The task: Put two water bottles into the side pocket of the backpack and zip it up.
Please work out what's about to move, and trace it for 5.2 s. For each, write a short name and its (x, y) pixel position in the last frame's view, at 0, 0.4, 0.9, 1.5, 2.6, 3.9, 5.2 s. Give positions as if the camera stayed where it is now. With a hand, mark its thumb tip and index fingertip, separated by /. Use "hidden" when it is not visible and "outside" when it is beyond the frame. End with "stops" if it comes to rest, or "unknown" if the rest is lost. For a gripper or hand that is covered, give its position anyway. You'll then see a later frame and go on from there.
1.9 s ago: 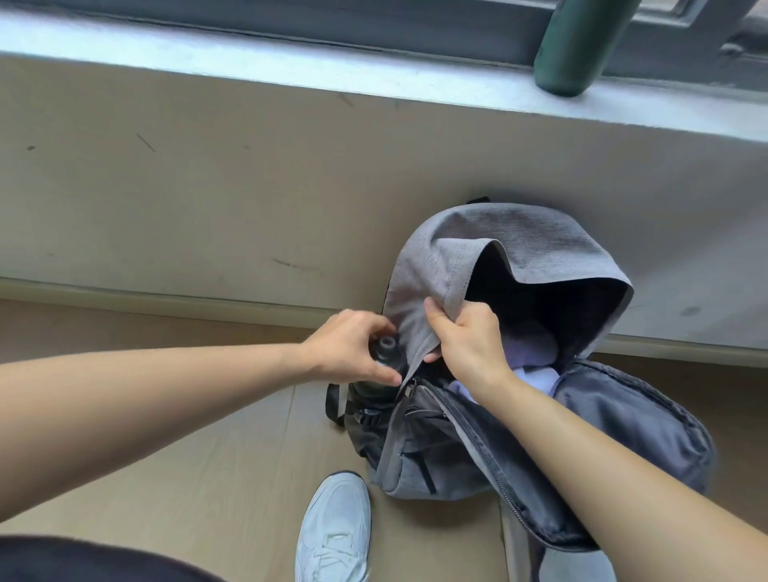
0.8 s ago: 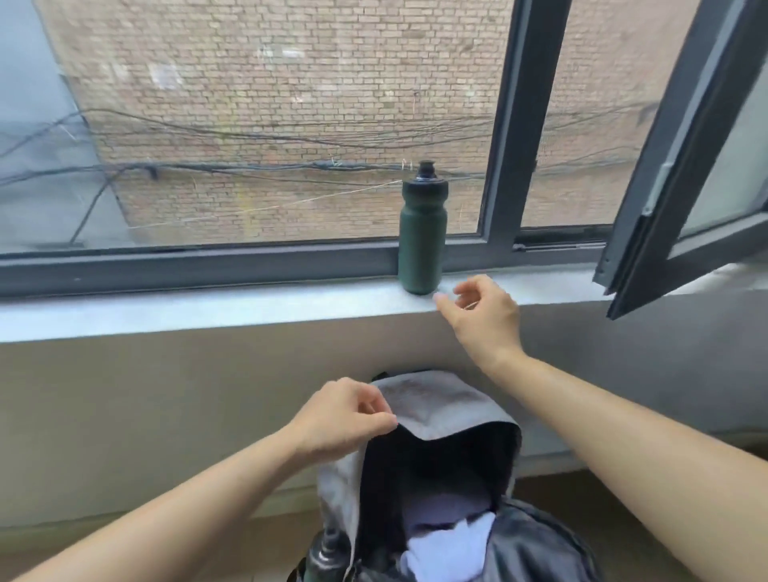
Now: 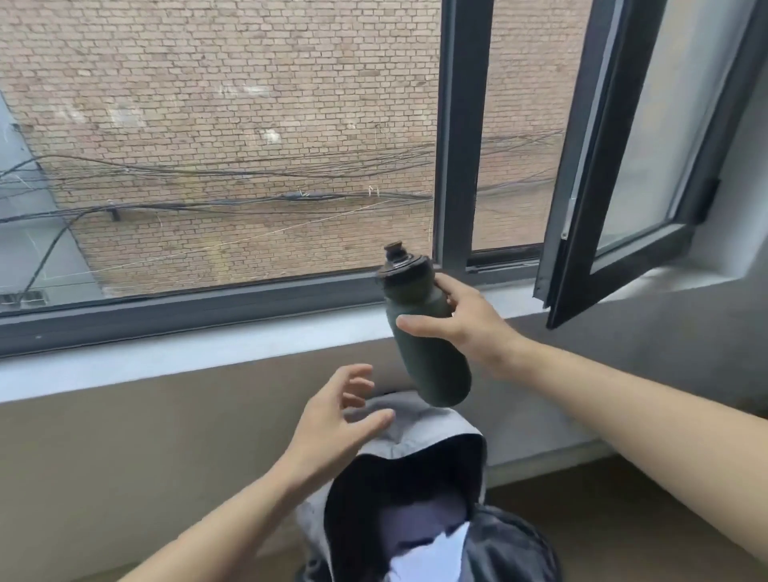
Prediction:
gray backpack: (408, 498) (441, 574) (425, 575) (403, 540) (391, 572) (370, 560) (375, 562)
green water bottle with black cap: (425, 328) (528, 441) (535, 464) (532, 469) (479, 503) (440, 466) (456, 510)
left hand: (392, 414)/(378, 374) outside/(559, 547) (413, 495)/(434, 493) (495, 495)/(456, 489) (428, 552)/(422, 546) (474, 486)/(427, 431) (482, 540)/(442, 484)
right hand: (398, 326)/(404, 295) (508, 450)/(521, 410) (522, 456)/(531, 430) (528, 453)/(547, 437) (489, 481)/(505, 476) (481, 527)/(489, 546) (491, 536)/(500, 555)

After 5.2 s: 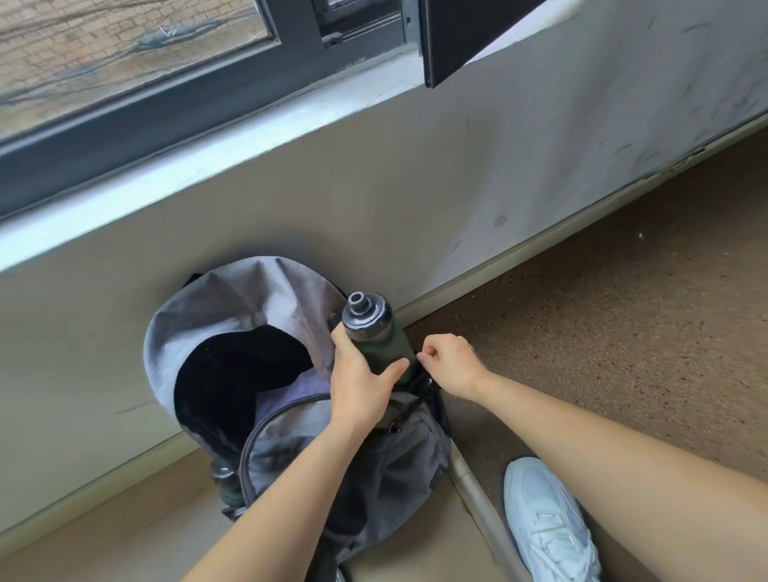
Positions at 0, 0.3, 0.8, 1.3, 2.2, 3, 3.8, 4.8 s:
gray backpack: (300, 414) (300, 411) (296, 408) (300, 410) (301, 412) (300, 415) (303, 412) (288, 445)
green water bottle with black cap: (380, 342) (391, 334) (397, 338) (400, 355) (395, 367) (393, 371) (410, 374) hidden
left hand: (404, 362)/(356, 324) (356, 351)/(312, 346) (339, 318)/(337, 363) (342, 322)/(340, 372) (320, 339)/(328, 387) (323, 340)/(330, 361) (343, 326)/(341, 373) (244, 463)/(239, 454)
right hand: (420, 353)/(430, 367) (415, 367)/(392, 319) (377, 340)/(384, 305) (368, 342)/(385, 317) (433, 360)/(431, 363) (386, 367)/(369, 344) (394, 369)/(388, 347) (367, 403)/(383, 402)

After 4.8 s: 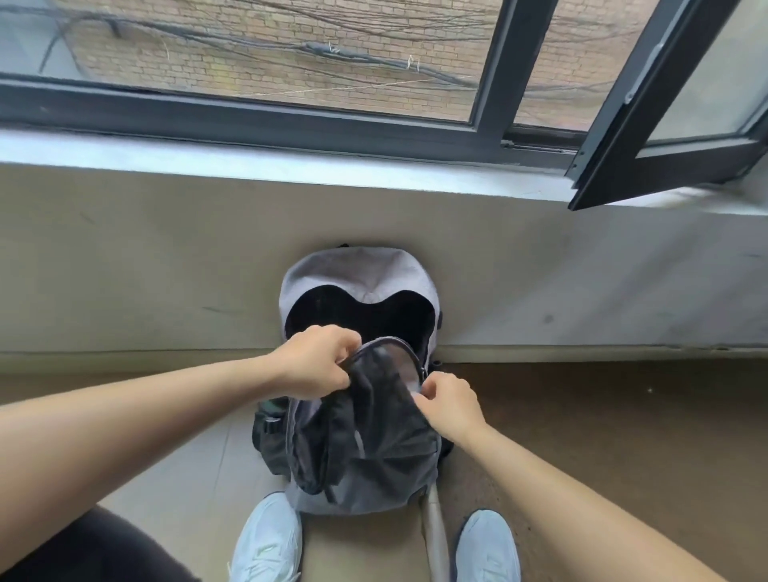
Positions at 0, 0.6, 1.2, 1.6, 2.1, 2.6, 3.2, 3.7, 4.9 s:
gray backpack: (358, 386) (360, 380) (362, 382) (363, 376) (368, 374) (366, 379) (369, 380) (361, 375) (361, 376)
left hand: (336, 378)/(342, 369) (367, 312)/(386, 323) (370, 360)/(374, 362) (415, 325)/(381, 331) (396, 300)/(390, 292) (446, 289)/(443, 293) (419, 242)/(410, 260) (343, 235)/(330, 260) (270, 297)/(251, 311)
right hand: (410, 392)/(421, 398) (436, 368)/(438, 390) (453, 327)/(468, 340) (454, 277)/(476, 293) (462, 284)/(476, 303) (467, 291)/(460, 300) (452, 312)/(458, 316) (399, 276)/(402, 259) (322, 283)/(331, 279)

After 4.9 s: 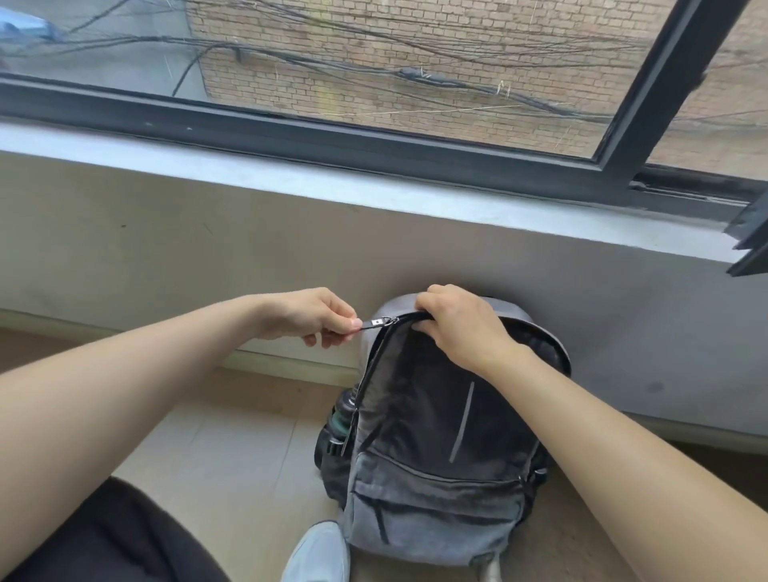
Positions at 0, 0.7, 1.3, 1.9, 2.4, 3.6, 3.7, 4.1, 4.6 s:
left hand: (362, 327)/(343, 340) (338, 425)/(322, 426) (376, 427)/(388, 409) (400, 422)/(389, 426) (409, 366)/(399, 391) (407, 300)/(415, 304) (405, 325)/(412, 323) (422, 317)/(409, 316) (427, 317)/(427, 306)
right hand: (415, 319)/(424, 315) (439, 315)/(448, 314) (429, 406)/(406, 388) (460, 434)/(435, 413) (456, 442)/(424, 401) (420, 381)/(402, 342) (426, 378)/(411, 348) (437, 385)/(437, 379) (483, 390)/(476, 371)

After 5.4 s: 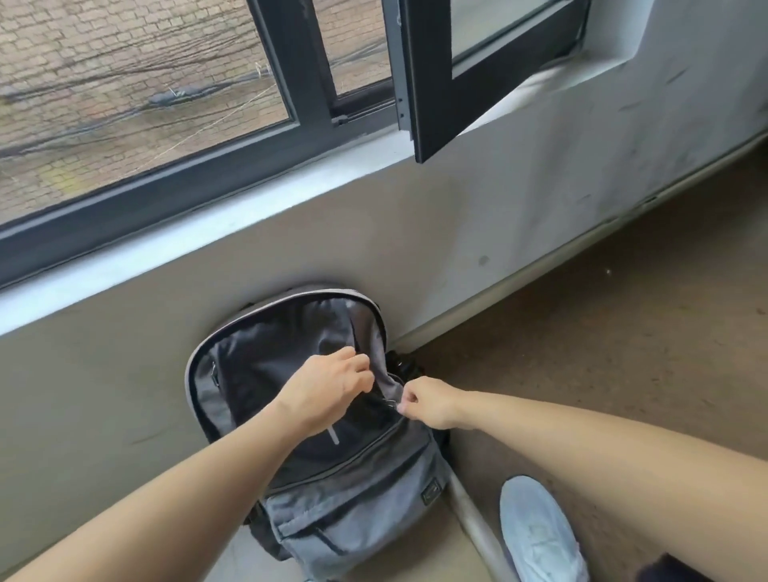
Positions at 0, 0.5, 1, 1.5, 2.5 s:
gray backpack: (324, 434) (321, 430) (319, 425) (317, 425) (313, 411)
left hand: (345, 393)/(358, 392) (349, 399)/(351, 398) (342, 344)/(341, 349) (330, 323)/(313, 292) (317, 302)/(309, 306)
right hand: (399, 404)/(414, 417) (363, 350)/(370, 366) (363, 330)/(372, 348) (368, 341)/(375, 352) (345, 263)/(348, 283)

